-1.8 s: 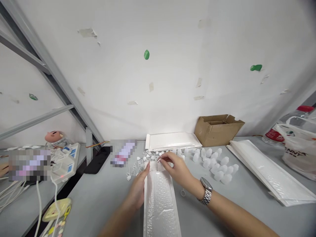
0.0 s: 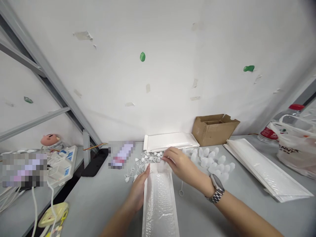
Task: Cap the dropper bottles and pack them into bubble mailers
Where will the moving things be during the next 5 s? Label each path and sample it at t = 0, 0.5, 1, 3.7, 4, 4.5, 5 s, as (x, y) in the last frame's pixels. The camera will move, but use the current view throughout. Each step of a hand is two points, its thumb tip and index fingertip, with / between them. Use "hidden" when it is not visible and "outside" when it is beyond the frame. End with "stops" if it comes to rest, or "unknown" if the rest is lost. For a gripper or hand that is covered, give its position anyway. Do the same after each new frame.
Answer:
white bubble mailer: (159, 201) (159, 202) (158, 204) (282, 170) (269, 163) (274, 162) (255, 168)
left hand: (151, 166)/(156, 166) (151, 167)/(156, 164) (152, 167)/(157, 164) (154, 160)/(154, 157) (153, 161)/(153, 158) stops
right hand: (165, 156)/(163, 161) (157, 175)/(160, 183) unknown

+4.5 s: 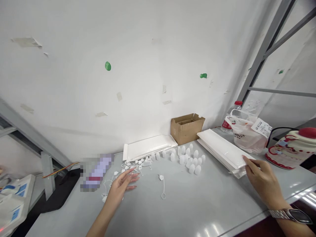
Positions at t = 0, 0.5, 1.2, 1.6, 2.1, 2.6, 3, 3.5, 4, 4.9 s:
white bubble mailer: (225, 149) (212, 157) stops
translucent dropper bottle: (173, 157) (173, 157) (173, 157) (173, 157) (173, 157) (170, 158) (156, 177) (149, 184) (153, 182) (152, 182)
white tethered cap: hidden hidden hidden hidden (129, 177) (127, 170) (135, 171) (138, 175) (139, 182) (140, 188)
left hand: (133, 172)/(135, 169) (132, 173)/(133, 169) (129, 175)/(127, 171) (132, 173)/(130, 170) (129, 173)/(131, 175) (130, 167)/(129, 166) (135, 169)/(134, 168) (142, 172)/(139, 177) (145, 175)/(144, 176) (150, 180)/(149, 175)
right hand: (246, 164)/(240, 157) (256, 169)/(247, 157) (163, 173)/(161, 174) (168, 163)/(166, 159) (174, 156)/(176, 156) (171, 158)/(171, 159) (156, 178)/(155, 177) (150, 188)/(145, 183) (150, 185)/(150, 184) (155, 186)/(149, 182)

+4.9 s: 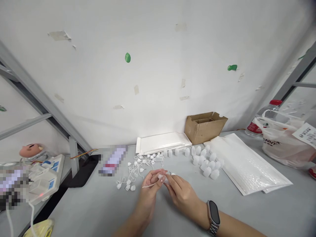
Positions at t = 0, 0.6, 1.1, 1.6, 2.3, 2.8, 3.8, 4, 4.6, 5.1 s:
white tethered cap: (152, 183) (153, 180) (159, 175) (158, 174) (161, 175) (160, 173) (166, 168) (167, 170) (166, 163) (166, 170)
left hand: (163, 177)/(161, 172) (163, 176)/(163, 171) (161, 173)/(166, 172) (160, 173)/(165, 170) (159, 169)/(165, 169) (159, 170)/(167, 172) (158, 167)/(165, 166) (160, 170)/(166, 171) (157, 167)/(165, 167) (163, 170)/(170, 172)
right hand: (168, 184)/(161, 178) (164, 183)/(169, 195) (168, 178)/(167, 191) (166, 187)/(161, 178) (168, 177)/(170, 193) (167, 175)/(165, 189) (168, 175)/(165, 185) (168, 176)/(165, 186) (166, 178)/(164, 183) (167, 180)/(164, 190)

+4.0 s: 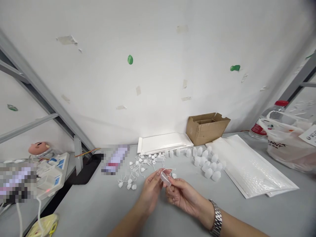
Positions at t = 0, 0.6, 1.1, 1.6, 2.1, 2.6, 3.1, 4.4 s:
translucent dropper bottle: (166, 179) (164, 175) (164, 180) (169, 167) (164, 176) (164, 181) stops
white tethered cap: (168, 170) (167, 163) (167, 170) (174, 160) (170, 166) (168, 173) hidden hidden
white dropper nozzle cap: hidden hidden hidden (143, 169) (152, 169) (158, 174) stops
left hand: (160, 170)/(167, 171) (157, 167)/(165, 168) (163, 170)/(170, 172) (144, 170)/(146, 165) (152, 168)/(154, 167) (156, 170)/(159, 171) (159, 174)/(159, 173) (160, 175)/(160, 175)
right hand: (168, 176)/(165, 186) (166, 178)/(165, 183) (167, 180)/(164, 190) (173, 170)/(167, 174) (166, 179)/(163, 185) (163, 183)/(164, 189) (168, 174)/(167, 190) (167, 177)/(167, 190)

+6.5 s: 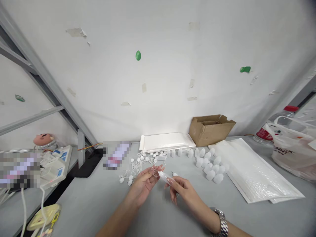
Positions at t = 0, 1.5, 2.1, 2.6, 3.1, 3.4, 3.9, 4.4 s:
translucent dropper bottle: (165, 178) (166, 179) (166, 181) (184, 157) (177, 167) (177, 167) (176, 172) (179, 158)
white tethered cap: (161, 169) hidden hidden hidden hidden (163, 170) (168, 171) hidden
white dropper nozzle cap: (160, 174) (160, 175) (160, 175) (179, 154) (170, 163) (166, 169) (172, 172) (177, 153)
left hand: (154, 168)/(157, 168) (158, 170)/(160, 171) (157, 170)/(160, 172) (140, 163)/(139, 163) (140, 169)/(137, 171) (139, 169)/(138, 173) (145, 162)/(144, 164) (145, 161)/(143, 162)
right hand: (167, 177)/(166, 188) (166, 179)/(166, 189) (167, 179)/(167, 190) (177, 158)/(179, 159) (179, 162)/(180, 157) (200, 159)/(199, 158) (180, 169)/(176, 171) (179, 163)/(178, 161)

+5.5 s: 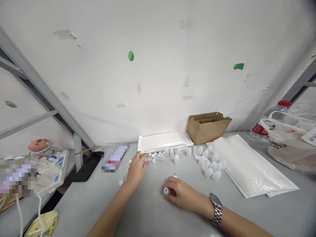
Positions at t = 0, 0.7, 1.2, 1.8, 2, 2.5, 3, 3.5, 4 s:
translucent dropper bottle: (166, 191) (162, 180) stops
white tethered cap: (147, 159) (154, 168) (146, 164) (142, 163) (147, 166) (146, 166) (143, 164) (153, 173) (153, 170)
left hand: (149, 161)/(150, 157) (154, 166)/(155, 165) (147, 161)/(146, 166) (146, 162)/(146, 165) (148, 162)/(145, 165) (148, 164)/(147, 165) (146, 163)/(145, 167) (154, 165)/(153, 171) (158, 169)/(156, 172)
right hand: (168, 197)/(163, 195) (161, 185)/(160, 184) (162, 186)/(163, 188) (160, 186)/(160, 190) (160, 187)/(160, 190) (161, 187)/(161, 190) (162, 186)/(162, 189) (161, 185)/(160, 186) (162, 186)/(161, 186)

